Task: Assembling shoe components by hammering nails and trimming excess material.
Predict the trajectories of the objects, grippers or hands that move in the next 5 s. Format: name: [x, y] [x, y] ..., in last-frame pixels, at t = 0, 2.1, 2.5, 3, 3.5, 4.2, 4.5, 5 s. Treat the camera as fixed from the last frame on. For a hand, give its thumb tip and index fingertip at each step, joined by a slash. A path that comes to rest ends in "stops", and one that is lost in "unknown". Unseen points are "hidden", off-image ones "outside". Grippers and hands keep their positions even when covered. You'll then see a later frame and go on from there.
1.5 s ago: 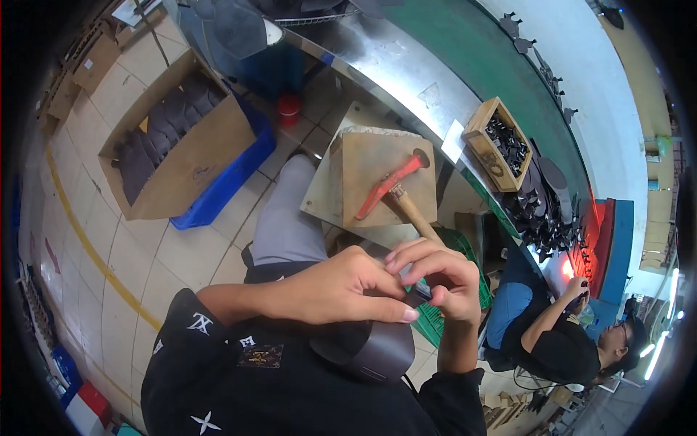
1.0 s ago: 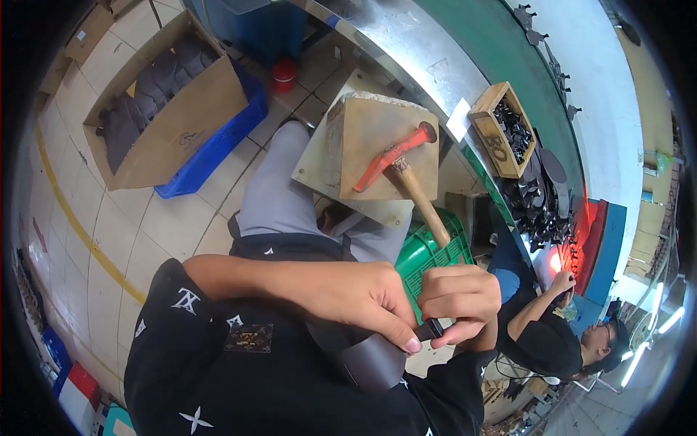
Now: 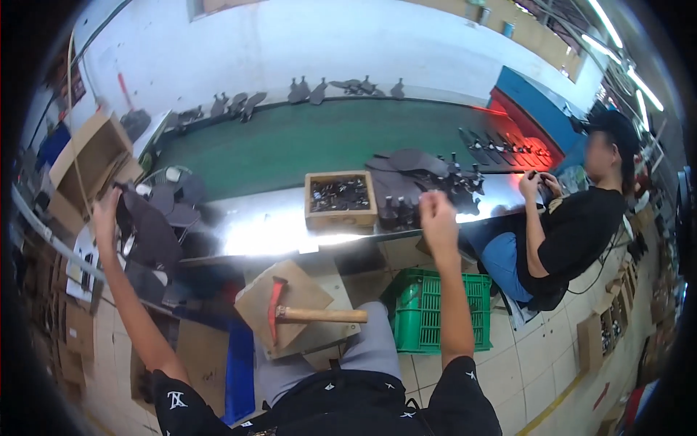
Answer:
red-headed hammer with wooden handle: [303, 315] [337, 320] [426, 358] [425, 320] [429, 275] [368, 296] [342, 266] [282, 262]
dark high-heeled shoe sole: [145, 226] [272, 328] [287, 316] [287, 316] [287, 316] [287, 316] [287, 316] [299, 325]
small black heel tip with pin: hidden hidden hidden hidden [353, 267] [315, 326] [304, 300] [280, 280]
left hand: [116, 188]/[100, 195] [255, 292]/[249, 265] [306, 206]/[306, 200] [331, 195]/[328, 191] [341, 283]/[338, 267] [301, 344]/[301, 321] [291, 314]/[256, 261] [284, 288]/[284, 276]
right hand: [424, 198]/[427, 199] [372, 326]/[364, 310] [409, 358]/[411, 366] [406, 332]/[405, 334] [393, 298]/[386, 286] [332, 340]/[322, 320] [310, 304]/[309, 293] [293, 280]/[291, 271]

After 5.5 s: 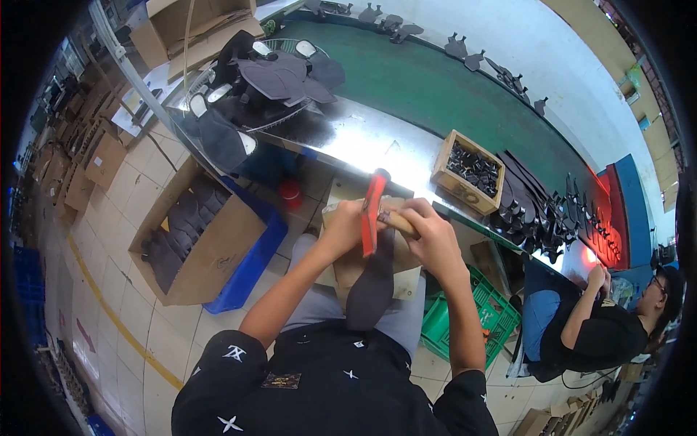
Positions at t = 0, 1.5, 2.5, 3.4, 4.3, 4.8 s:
red-headed hammer with wooden handle: [382, 216] [418, 230] [388, 260] stops
dark high-heeled shoe sole: [374, 278] [378, 278] [379, 377] [409, 320] [421, 330] [395, 305]
small black heel tip with pin: hidden hidden [405, 329] hidden [473, 288] hidden
left hand: [385, 228]/[390, 209] [378, 233]/[383, 219] [400, 342]/[402, 365] [392, 330]/[401, 321] [384, 363]/[407, 345] [380, 320]/[389, 302]
right hand: [408, 232]/[398, 213] [425, 270]/[442, 233] [431, 322]/[387, 328] [449, 284]/[447, 268] [455, 302]/[459, 258] [431, 259]/[430, 238]

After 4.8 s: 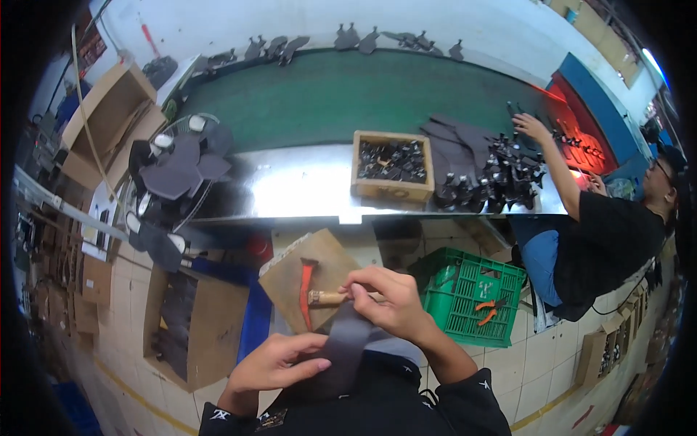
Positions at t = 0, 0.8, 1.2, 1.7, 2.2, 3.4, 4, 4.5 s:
red-headed hammer with wooden handle: [323, 298] [323, 298] [323, 298] [329, 294] [465, 284] [427, 249] [307, 236] [313, 248]
dark high-heeled shoe sole: [344, 343] [460, 140] hidden hidden hidden hidden hidden hidden
dark high-heeled shoe sole: hidden [170, 176] [244, 254] [260, 321] [315, 306] [325, 331] [324, 313] [323, 315]
small black heel tip with pin: hidden hidden hidden hidden hidden [365, 271] [303, 251] [300, 259]
left hand: [326, 365]/[331, 345] [229, 201]/[220, 164] [271, 228]/[252, 206] [229, 294]/[228, 269] [308, 261]/[272, 234] [333, 274]/[320, 258] [307, 266]/[302, 252] [309, 268]/[302, 251]
right hand: [353, 293]/[342, 275] [480, 98]/[472, 112] [350, 275]/[355, 241] [316, 305]/[333, 257] [434, 297]/[442, 306] [370, 284]/[372, 268] [316, 259]/[314, 247] [321, 264]/[315, 251]

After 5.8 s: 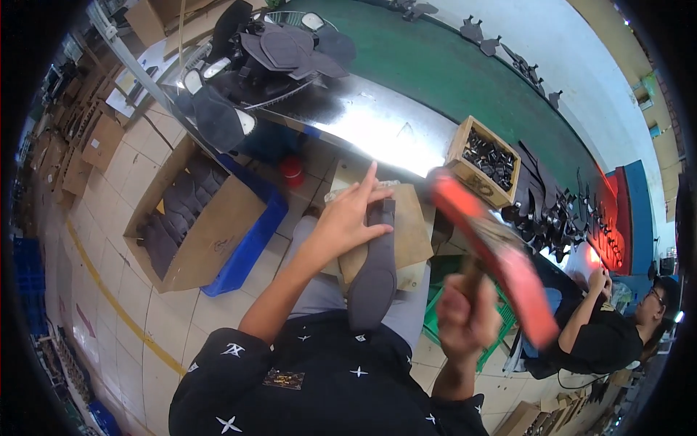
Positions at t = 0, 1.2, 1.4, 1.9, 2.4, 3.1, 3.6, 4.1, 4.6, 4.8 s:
red-headed hammer with wooden handle: [487, 256] [393, 240] stops
dark high-heeled shoe sole: [375, 267] [380, 383] [405, 344] hidden hidden hidden hidden [426, 291] [414, 326] [377, 337]
small black heel tip with pin: [387, 196] [404, 329] hidden hidden hidden hidden hidden hidden hidden hidden
left hand: [392, 232]/[375, 162] [391, 358]/[390, 358] [403, 345]/[416, 331] [194, 41]/[189, 31] [222, 237]/[208, 228] [232, 208]/[219, 204] [220, 218]/[211, 216] [247, 209]/[243, 192] [424, 246]/[428, 216] [376, 247]/[390, 249]
right hand: [446, 277]/[465, 238] [418, 332]/[382, 318] [459, 309]/[430, 297] [418, 291]/[414, 291] [392, 277]/[391, 279] [377, 278]/[377, 280] [376, 280]/[378, 281] [435, 302]/[436, 309] [419, 400]/[428, 392] [432, 373]/[439, 361]

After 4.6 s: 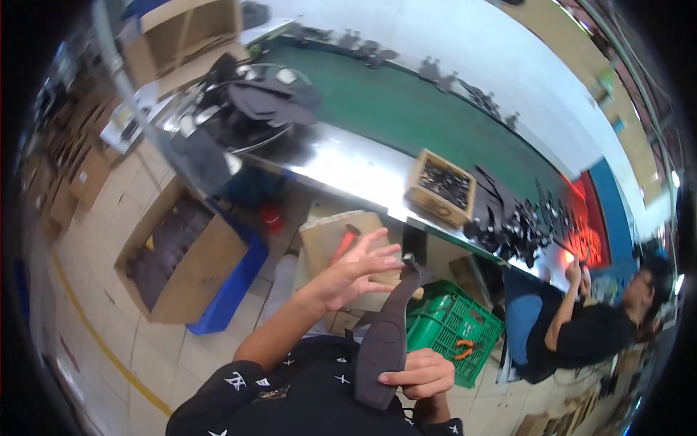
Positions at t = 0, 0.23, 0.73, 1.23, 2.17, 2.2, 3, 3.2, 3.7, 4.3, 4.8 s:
red-headed hammer with wooden handle: [348, 245] [348, 245] [348, 245] [348, 245] [482, 373] [481, 373] [509, 321] [516, 291] [439, 213] [389, 213] [423, 229]
dark high-heeled shoe sole: [388, 332] [354, 341] [359, 266] [359, 262] [366, 261] [366, 261] [407, 275] [407, 275] [367, 264] [366, 286] [366, 289]
small black heel tip with pin: hidden hidden hidden hidden hidden hidden [453, 206] [453, 261] [400, 229] [374, 234] [377, 235]
left hand: [384, 255]/[390, 236] [345, 262]/[358, 266] [318, 205]/[333, 211] [325, 188]/[342, 198] [397, 209]/[401, 203] [397, 208]/[401, 201] [454, 201]/[453, 198] [446, 257]/[446, 255] [379, 222]/[370, 195] [378, 243]/[381, 226] [376, 243]/[378, 232]
right hand: [401, 396]/[409, 387] [408, 365]/[414, 357] [385, 292]/[395, 257] [393, 297]/[400, 261] [462, 353]/[452, 354] [460, 352]/[450, 353] [471, 313]/[474, 302] [462, 293]/[466, 277] [403, 239]/[406, 232] [391, 242]/[390, 228] [410, 267]/[416, 250]

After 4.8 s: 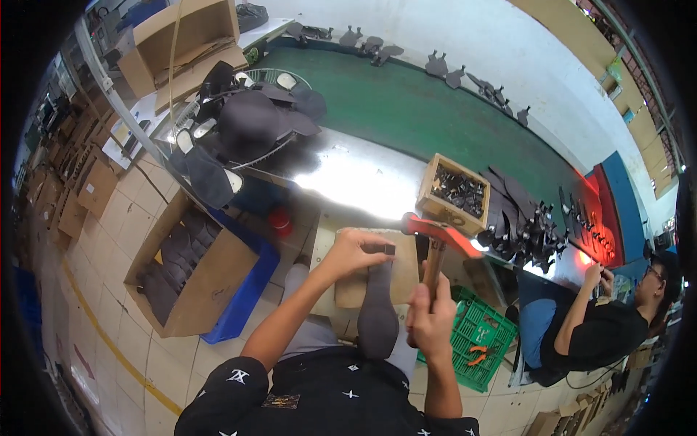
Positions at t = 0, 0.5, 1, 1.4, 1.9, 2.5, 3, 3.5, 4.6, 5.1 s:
red-headed hammer with wooden handle: [437, 249] [514, 302] [433, 271] [380, 278] [379, 290] stops
orange-handled pliers: [479, 354] [479, 354] [479, 354] [479, 354] [479, 352] [479, 350] [481, 353] [455, 367] [446, 374] [457, 373]
dark high-heeled shoe sole: [378, 305] [377, 304] [377, 308] [369, 375] [359, 417] [380, 372] [409, 388] [400, 400] [389, 401] [380, 406]
small black heel tip with pin: [389, 250] [386, 249] [387, 290] [388, 334] [400, 392] [406, 329] [435, 345] [420, 362] [407, 354] hidden
left hand: [387, 258]/[389, 246] [383, 268]/[376, 215] [380, 265]/[386, 247] [383, 354]/[375, 350] [384, 408]/[388, 413] [408, 344]/[407, 348] [435, 360]/[411, 362] [424, 375]/[408, 372] [408, 371]/[386, 367] [400, 381]/[397, 382]
right hand: [423, 288]/[429, 268] [452, 326]/[465, 288] [427, 306]/[433, 300] [402, 303]/[402, 277] [399, 405]/[391, 384] [471, 344]/[479, 357] [468, 366]/[460, 361] [471, 387]/[457, 376] [457, 395]/[453, 389] [464, 396]/[451, 392]

